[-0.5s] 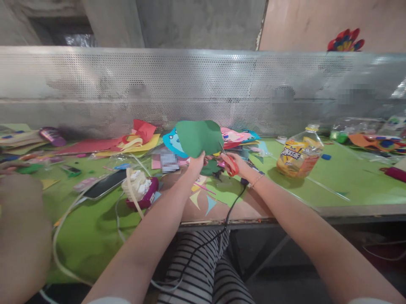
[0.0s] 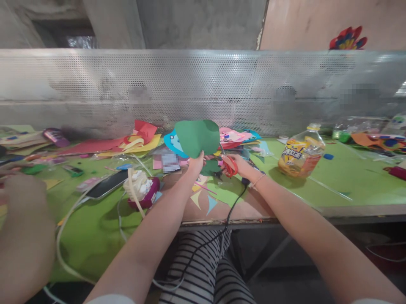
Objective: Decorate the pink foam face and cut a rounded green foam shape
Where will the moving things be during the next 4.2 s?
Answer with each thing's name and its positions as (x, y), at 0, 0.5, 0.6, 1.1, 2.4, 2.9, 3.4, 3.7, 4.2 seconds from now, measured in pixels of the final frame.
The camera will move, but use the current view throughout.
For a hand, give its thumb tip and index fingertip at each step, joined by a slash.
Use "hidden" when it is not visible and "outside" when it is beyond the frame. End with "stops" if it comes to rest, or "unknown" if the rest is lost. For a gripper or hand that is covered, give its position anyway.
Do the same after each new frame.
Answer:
dark green foam sheet: (197, 139) (203, 138) (205, 139) (196, 138) (210, 140) (213, 144) stops
red-handled scissors: (226, 161) (227, 161) (228, 161) (227, 160) (233, 157) stops
left hand: (204, 150)/(206, 159) (209, 152)/(209, 161) (209, 152)/(210, 162) (204, 151)/(205, 157) (213, 155)/(213, 165) (218, 158)/(216, 170) stops
right hand: (220, 158)/(223, 163) (221, 158)/(222, 162) (221, 155)/(223, 162) (221, 156)/(221, 163) (224, 150)/(229, 161) (227, 149)/(229, 157) (225, 149)/(230, 156) stops

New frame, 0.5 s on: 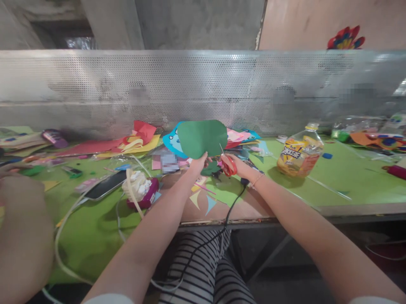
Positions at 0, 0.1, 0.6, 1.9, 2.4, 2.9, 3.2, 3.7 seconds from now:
dark green foam sheet: (202, 139) (204, 139) (195, 138) (209, 140) (212, 144) stops
red-handled scissors: (226, 160) (227, 161) (226, 160) (232, 157) stops
left hand: (208, 152)/(209, 161) (208, 152)/(209, 162) (203, 151)/(205, 157) (213, 155)/(213, 165) (217, 158)/(215, 170) stops
right hand: (220, 158)/(221, 162) (220, 155)/(222, 162) (220, 156)/(220, 163) (223, 150)/(228, 161) (226, 149)/(228, 157) (224, 148)/(229, 156) stops

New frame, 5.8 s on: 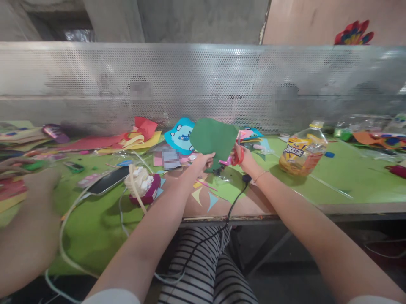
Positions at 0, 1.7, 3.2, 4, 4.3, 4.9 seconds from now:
dark green foam sheet: (214, 139) (221, 151) (205, 133) (207, 135) stops
red-handled scissors: (239, 151) (244, 151) (234, 150) (229, 159) stops
left hand: (217, 153)/(207, 159) (204, 142)/(213, 148) (192, 144)/(193, 142) (194, 144)/(196, 145) (195, 143)/(197, 146) (195, 144)/(198, 148)
right hand: (233, 143)/(235, 149) (238, 145)/(244, 144) (227, 148)/(231, 150) (221, 154)/(225, 160) (221, 155)/(222, 159) (221, 155)/(222, 158)

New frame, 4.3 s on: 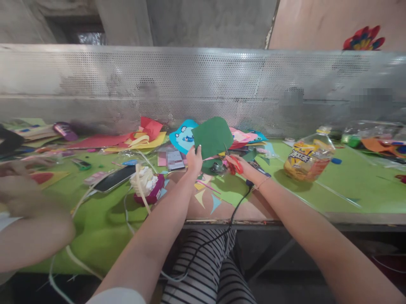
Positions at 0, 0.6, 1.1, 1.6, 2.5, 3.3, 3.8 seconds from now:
dark green foam sheet: (213, 138) (212, 138) (211, 138) (211, 139) (219, 143) stops
left hand: (199, 145)/(201, 148) (200, 145)/(202, 150) (199, 146)/(201, 151) (200, 146)/(201, 153) (208, 149)/(207, 156) stops

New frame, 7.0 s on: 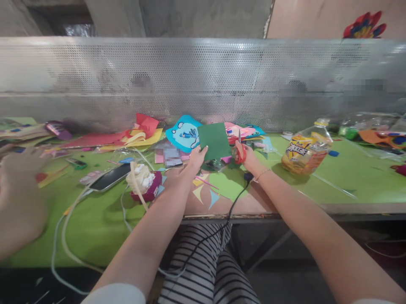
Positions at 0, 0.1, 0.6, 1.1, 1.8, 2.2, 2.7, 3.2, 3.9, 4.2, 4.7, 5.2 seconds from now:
dark green foam sheet: (213, 141) (210, 141) (213, 144) (213, 151) (213, 154) (212, 155) (214, 156) (217, 162) (211, 151) (216, 149) (223, 148) (223, 156)
red-handled scissors: (240, 149) (239, 150) (236, 151) (238, 150) (237, 151) (237, 152) (237, 152) (236, 152) (235, 152) (240, 148) (247, 146) (243, 147)
left hand: (209, 147)/(206, 151) (206, 146)/(205, 148) (209, 149)/(207, 145) (197, 143)/(197, 143) (192, 153)/(182, 150) (192, 152)/(182, 152) (197, 153)/(190, 154) unknown
right hand: (233, 141)/(236, 148) (231, 143)/(235, 150) (226, 152)/(233, 148) (228, 151)/(234, 147) (228, 152)/(232, 148) (227, 152)/(232, 149) (227, 153)/(231, 149) (228, 155)/(227, 151) (225, 152)/(232, 152) (231, 149)/(238, 148) (239, 142)/(247, 142) (234, 146)/(239, 141)

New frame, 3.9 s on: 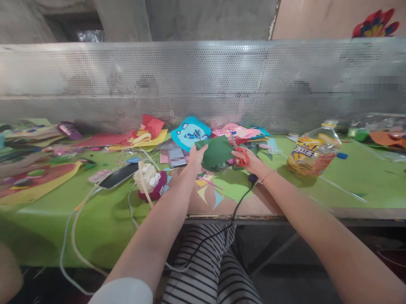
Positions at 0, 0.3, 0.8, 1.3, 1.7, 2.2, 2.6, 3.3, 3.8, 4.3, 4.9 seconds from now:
dark green foam sheet: (215, 151) (220, 149) (228, 148) (227, 157) (222, 160) (213, 150) (215, 149) stops
red-handled scissors: (240, 153) (244, 149) (252, 147) (247, 148) (244, 151) (240, 155) stops
left hand: (207, 145)/(205, 143) (211, 146)/(211, 144) (220, 155)/(219, 155) (221, 161)/(219, 160) (220, 158)/(218, 155) (206, 147)/(207, 146) (208, 146)/(209, 145) stops
right hand: (230, 153)/(236, 153) (235, 150)/(242, 149) (244, 143)/(251, 143) (239, 147)/(243, 142) (236, 149)/(240, 144) (232, 151)/(235, 151) (230, 152)/(233, 156) stops

